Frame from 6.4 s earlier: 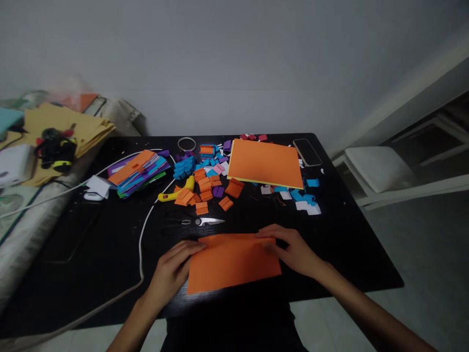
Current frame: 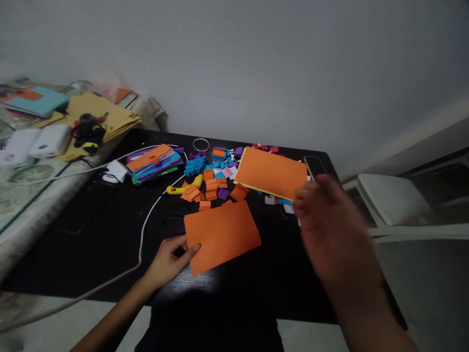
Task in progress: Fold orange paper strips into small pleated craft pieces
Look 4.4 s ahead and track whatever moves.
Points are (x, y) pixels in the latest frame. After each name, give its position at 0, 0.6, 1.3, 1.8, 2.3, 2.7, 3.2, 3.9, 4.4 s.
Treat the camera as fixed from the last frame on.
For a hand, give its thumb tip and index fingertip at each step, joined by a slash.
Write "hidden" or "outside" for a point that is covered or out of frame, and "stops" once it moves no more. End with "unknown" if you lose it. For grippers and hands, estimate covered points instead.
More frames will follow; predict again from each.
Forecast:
orange paper sheet: (222, 236) (219, 235) (227, 227) (235, 230) (237, 227) (235, 236) (235, 228) (235, 253) (229, 272)
left hand: (199, 244)/(189, 258) (199, 245)/(193, 253) (205, 238)/(203, 231) (190, 217)/(189, 233) (202, 222)/(205, 219) (205, 222)/(200, 214) (205, 231)/(199, 217) (219, 260)/(228, 261) (204, 229)/(201, 237)
right hand: (306, 189)/(310, 178) (256, 206)/(261, 191) (272, 212)/(262, 215) (256, 247)/(250, 233) (258, 240)/(256, 225) (264, 226)/(271, 211) (262, 245)/(263, 225) (243, 270)/(238, 252) (267, 238)/(267, 248)

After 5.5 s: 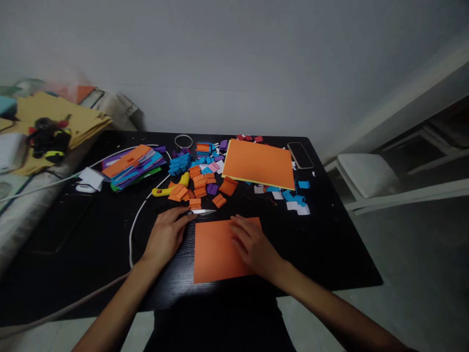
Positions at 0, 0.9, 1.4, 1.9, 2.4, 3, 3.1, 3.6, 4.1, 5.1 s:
left hand: (185, 221)/(195, 216) (219, 243)/(220, 225) (221, 242)/(221, 224) (219, 243)/(220, 228) (220, 243)/(220, 228) (233, 221)/(230, 227) (234, 218)/(230, 224) (216, 219)/(211, 227) (221, 279)/(208, 296) (243, 325)/(221, 340)
right hand: (235, 237)/(227, 227) (232, 239)/(219, 224) (246, 227)/(244, 219) (223, 217)/(226, 220) (257, 213)/(261, 220) (240, 220)/(240, 224) (241, 219)/(241, 224) (242, 221)/(241, 224) (224, 228)/(223, 233) (222, 288)/(220, 273)

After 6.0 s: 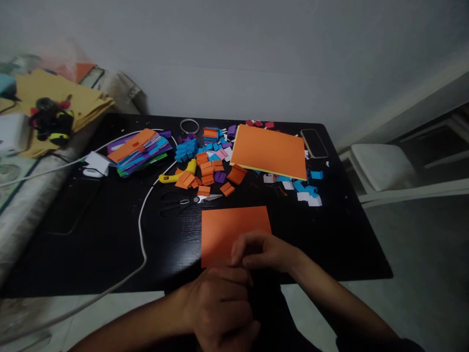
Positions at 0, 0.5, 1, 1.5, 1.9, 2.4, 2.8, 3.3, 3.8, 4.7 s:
orange paper sheet: (232, 233) (232, 233) (239, 235) (233, 236) (231, 237) (230, 243) (231, 240) (235, 237) stops
left hand: (254, 322)/(230, 331) (256, 321)/(237, 330) (236, 243)/(243, 227) (224, 234)/(224, 213) (210, 231)/(212, 215) stops
right hand: (244, 268)/(233, 264) (226, 259)/(230, 256) (247, 221)/(237, 213) (242, 224)/(234, 215) (242, 219)/(234, 214) (211, 207)/(213, 208) (227, 207)/(229, 210) (259, 208)/(262, 214) (262, 209)/(264, 215) (258, 209)/(260, 215)

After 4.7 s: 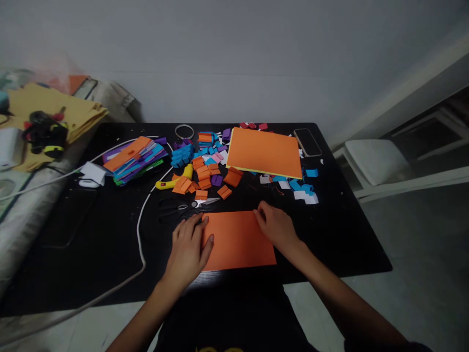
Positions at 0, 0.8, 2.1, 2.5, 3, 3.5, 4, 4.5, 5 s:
orange paper sheet: (235, 241) (236, 241) (236, 241) (236, 241) (236, 241) (236, 241) (233, 240) (238, 244) (232, 225)
left hand: (210, 236)/(208, 220) (223, 220)/(222, 218) (200, 213)/(196, 220) (202, 213)/(198, 220) (201, 214)/(197, 220) (201, 214)/(197, 220) (202, 214)/(198, 220) (222, 250)/(222, 231) (198, 210)/(197, 206)
right hand: (256, 210)/(258, 216) (247, 220)/(248, 223) (243, 224)/(247, 226) (243, 224)/(248, 226) (256, 256)/(246, 237) (256, 259)/(247, 240) (256, 246)/(247, 242) (258, 240)/(253, 234) (259, 212)/(255, 201)

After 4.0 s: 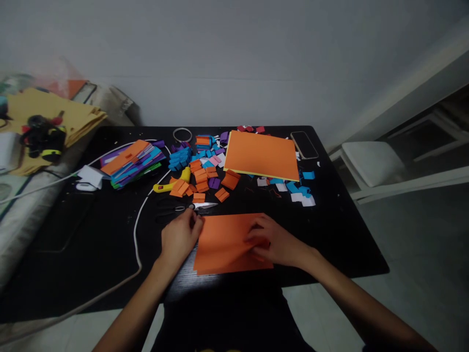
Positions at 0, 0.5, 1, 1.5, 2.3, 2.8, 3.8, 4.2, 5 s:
orange paper sheet: (231, 243) (235, 248) (229, 228) (229, 216) (242, 226) (223, 256) (230, 248) stops
left hand: (199, 217)/(196, 223) (218, 254)/(219, 235) (195, 213)/(194, 209) (201, 225)/(181, 204) (200, 246)/(205, 242) (228, 216)/(230, 209) (220, 235)/(225, 217) (223, 237)/(224, 213) (223, 236)/(227, 214)
right hand: (253, 249)/(245, 245) (255, 243)/(250, 238) (256, 215)/(252, 204) (259, 196)/(267, 190) (272, 207)/(275, 205) (247, 206)/(245, 200) (235, 225)/(224, 212) (235, 230)/(225, 214) (237, 230)/(224, 212)

